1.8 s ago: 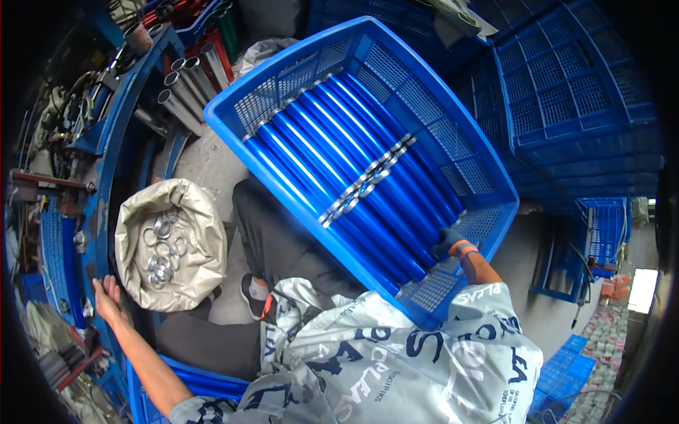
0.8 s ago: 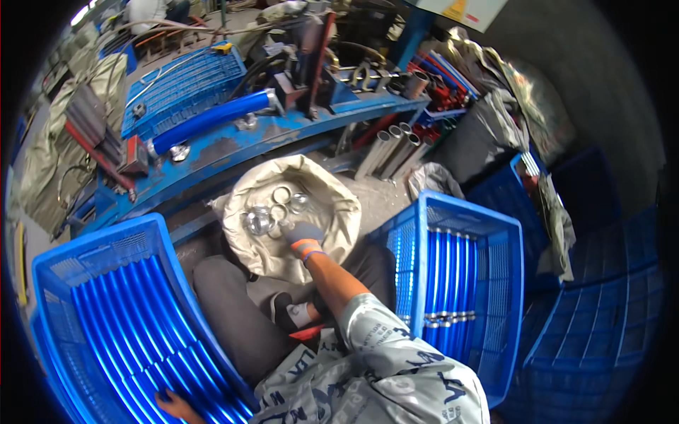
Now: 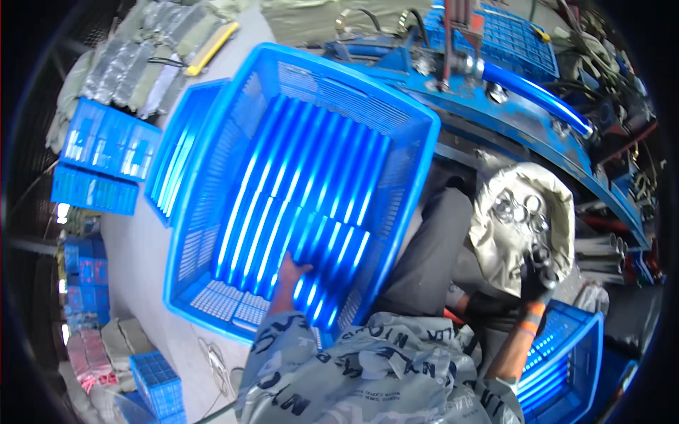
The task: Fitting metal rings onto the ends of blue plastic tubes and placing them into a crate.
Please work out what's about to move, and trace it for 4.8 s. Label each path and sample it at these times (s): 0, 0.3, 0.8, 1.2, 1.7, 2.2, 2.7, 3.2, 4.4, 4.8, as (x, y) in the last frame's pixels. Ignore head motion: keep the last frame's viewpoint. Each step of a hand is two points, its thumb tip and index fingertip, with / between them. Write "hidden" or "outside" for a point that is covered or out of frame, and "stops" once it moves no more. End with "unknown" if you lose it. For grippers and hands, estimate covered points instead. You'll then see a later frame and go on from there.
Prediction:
blue tube: (536, 93) (536, 93) (536, 93) (536, 93) (536, 93) (536, 93) (536, 93) (536, 93) hidden (628, 318)
blue tube: (300, 260) (369, 201) (484, 262) (488, 264) (451, 193) (479, 234) (480, 242) (483, 227) (532, 132) (540, 83)
metal ring: (539, 254) (534, 255) (570, 303) (565, 300) (422, 61) (359, 172) (351, 169) (361, 158) (459, 73) (481, 49)
metal ring: hidden (513, 259) (544, 314) (541, 315) (543, 264) (536, 289) (541, 284) (544, 270) (600, 192) (597, 120)
left hand: (312, 267)/(288, 252) (364, 232)/(357, 201) (450, 265)/(486, 238) (453, 267)/(491, 239) (460, 232)/(455, 193) (436, 210)/(454, 199) (441, 221)/(448, 203) (447, 212)/(453, 194) (517, 128)/(515, 123) (543, 76)/(536, 85)
right hand: (550, 262)/(543, 249) (539, 263)/(528, 245) (543, 311)/(562, 266) (531, 310)/(555, 265) (543, 274)/(537, 263) (526, 301)/(543, 272) (534, 301)/(552, 264) (538, 285)/(552, 254) (653, 212)/(666, 204) (602, 330)/(608, 316)

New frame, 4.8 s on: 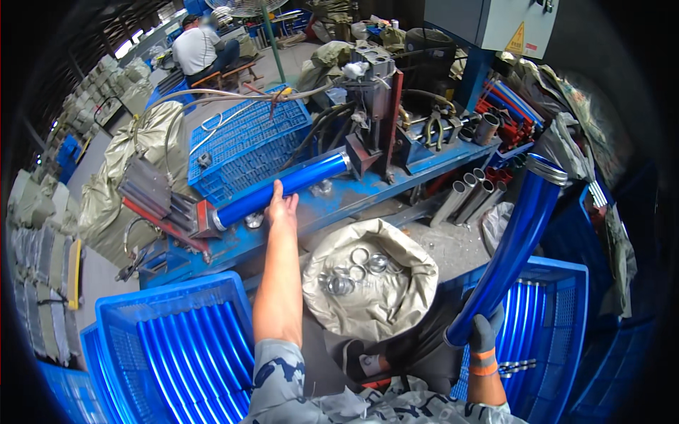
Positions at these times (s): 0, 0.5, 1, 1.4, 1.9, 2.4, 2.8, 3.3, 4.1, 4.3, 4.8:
blue tube: (511, 249) (488, 265) (562, 375) (516, 409) hidden hidden hidden hidden hidden hidden hidden
blue tube: hidden hidden hidden hidden hidden hidden outside (278, 423) (309, 395) stops
left hand: (279, 180)/(283, 187) (291, 262)/(288, 258) (281, 271)/(278, 265) (304, 286)/(299, 279) (313, 315)/(309, 309) (263, 394)/(251, 394) outside/(278, 423) (292, 413)/(270, 405) (321, 397)/(302, 384) stops
right hand: (477, 317)/(481, 288) (467, 323)/(473, 298) (538, 398)/(551, 389) outside (520, 350)/(531, 339) (364, 304)/(368, 282) (357, 285)/(363, 264) (370, 286)/(372, 275) (377, 308)/(385, 297) (382, 302)/(388, 290) (389, 299)/(392, 290)

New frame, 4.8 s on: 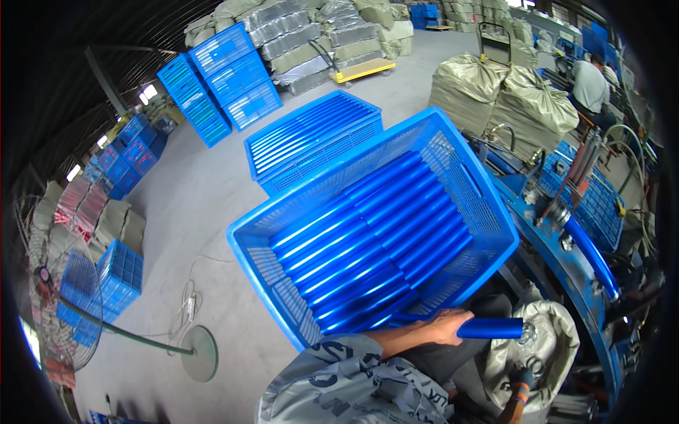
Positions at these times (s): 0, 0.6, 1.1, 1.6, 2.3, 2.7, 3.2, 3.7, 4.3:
blue tube: (462, 326) (507, 322) (539, 346) (535, 353) (528, 343) (526, 307) (521, 298) (534, 301) (535, 263)
metal ring: hidden (540, 361) (537, 370) (532, 378) (525, 356) (541, 285) (431, 219) (424, 211) (435, 211)
metal ring: hidden hidden hidden hidden hidden hidden (538, 357) (535, 344) (570, 296)
left hand: (461, 339)/(472, 320) (481, 336)/(494, 310) (501, 347)/(521, 326) (495, 348)/(520, 335) (489, 341)/(510, 325) (497, 335)/(510, 307) (488, 269)/(497, 275) (492, 277)/(499, 273) (492, 246)/(504, 252)
right hand: (516, 370)/(522, 370) (542, 366)/(542, 357) (546, 384)/(555, 362) (541, 380)/(557, 360) (536, 364)/(555, 350) (534, 382)/(534, 381) (549, 366)/(560, 346) (535, 358)/(555, 338) (597, 276)/(609, 265)

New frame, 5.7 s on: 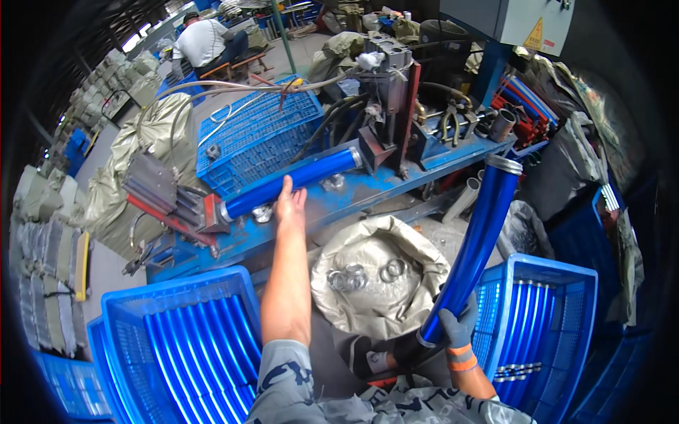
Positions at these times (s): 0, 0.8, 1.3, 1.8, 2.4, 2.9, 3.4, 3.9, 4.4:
blue tube: (475, 249) (591, 343) (518, 420) hidden hidden hidden hidden hidden hidden
blue tube: hidden hidden hidden hidden hidden outside (223, 372) (278, 404) (278, 398)
metal ring: (504, 164) (624, 316) hidden hidden hidden hidden hidden hidden hidden
metal ring: (224, 211) hidden hidden hidden (203, 220) stops
metal ring: hidden hidden hidden hidden hidden hidden (376, 326) (379, 379) (367, 374)
metal ring: hidden hidden hidden hidden hidden hidden (408, 339) (413, 402) (401, 395)
left hand: (285, 176)/(289, 181) (280, 274)/(286, 270) (314, 264)/(318, 257) (335, 332)/(329, 323) (223, 416)/(214, 414) outside (247, 399)/(229, 382) (268, 420)/(260, 395) (267, 412)/(262, 388)
right hand: (440, 312)/(453, 284) (557, 374)/(576, 362) outside (536, 362)/(542, 354) (393, 271)/(397, 265) (416, 273)/(422, 264) (399, 328)/(371, 314) (387, 397)/(380, 366) (376, 396)/(366, 353)

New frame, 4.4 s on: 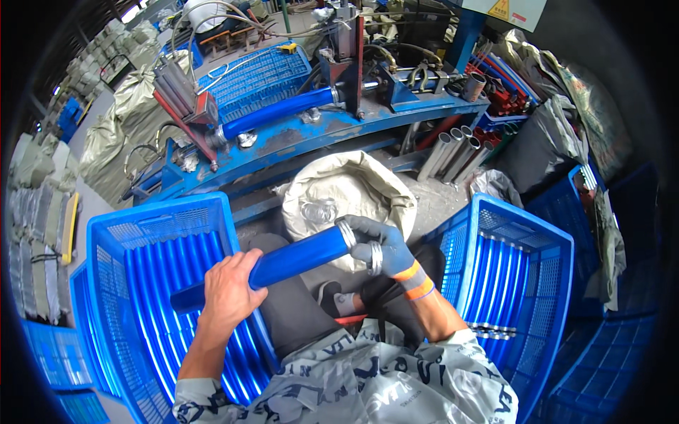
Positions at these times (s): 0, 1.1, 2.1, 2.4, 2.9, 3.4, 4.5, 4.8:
blue tube: (278, 111) (278, 111) (285, 106) (277, 48) (446, 179) (530, 239) hidden hidden
blue tube: (271, 268) (265, 261) (230, 216) (233, 202) (277, 105) (293, 119) (287, 108) (287, 108)
metal ring: (221, 134) (221, 134) (227, 116) outside (457, 95) (561, 158) hidden hidden
metal ring: (334, 95) (334, 95) (345, 89) (360, 129) (405, 269) hidden hidden hidden
metal ring: (346, 235) (165, 283) (168, 254) (169, 234) (216, 135) (232, 140) (228, 133) (226, 131)
metal ring: (376, 258) (352, 239) (290, 176) (294, 165) (333, 86) (347, 103) (344, 96) (343, 95)
left hand: (260, 287)/(258, 255) (239, 271)/(243, 255) (219, 237)/(228, 230) (233, 217)/(236, 211) (275, 101)/(276, 111) (287, 114)/(291, 128) (221, 277)/(215, 272) (243, 329)/(228, 329)
right hand: (354, 254)/(344, 220) (354, 260)/(348, 226) (296, 97)/(293, 88) (304, 87)/(311, 57) (422, 218)/(431, 202) (511, 267)/(522, 253) (498, 376)/(507, 373) (486, 238)/(491, 225)

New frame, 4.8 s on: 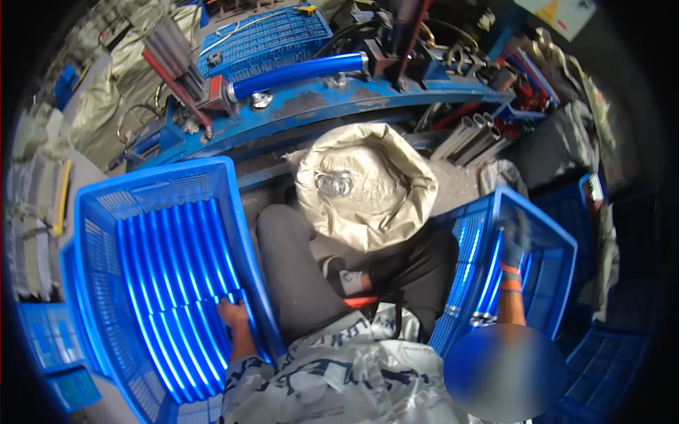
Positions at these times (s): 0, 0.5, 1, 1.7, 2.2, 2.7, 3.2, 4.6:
blue tube: hidden hidden (221, 343) (267, 254) (277, 250) (277, 245) (279, 251) (276, 241)
metal ring: hidden hidden hidden (359, 204) (367, 213) (382, 230) (372, 219) (157, 254)
metal ring: hidden hidden hidden (367, 184) (372, 187) (386, 196) (391, 197) (378, 226)
left hand: (243, 303)/(227, 302) (250, 300)/(239, 297) (228, 333)/(214, 339) (249, 280)/(241, 251) (254, 276)/(251, 246) (249, 271)/(250, 240) (250, 274)/(252, 242) (240, 251)/(250, 228)
right hand: (505, 231)/(511, 218) (339, 187)/(342, 174) (368, 194)/(370, 183) (378, 208)/(364, 180) (370, 233)/(366, 187) (376, 257)/(381, 190) (378, 240)/(380, 189) (384, 236)/(377, 201)

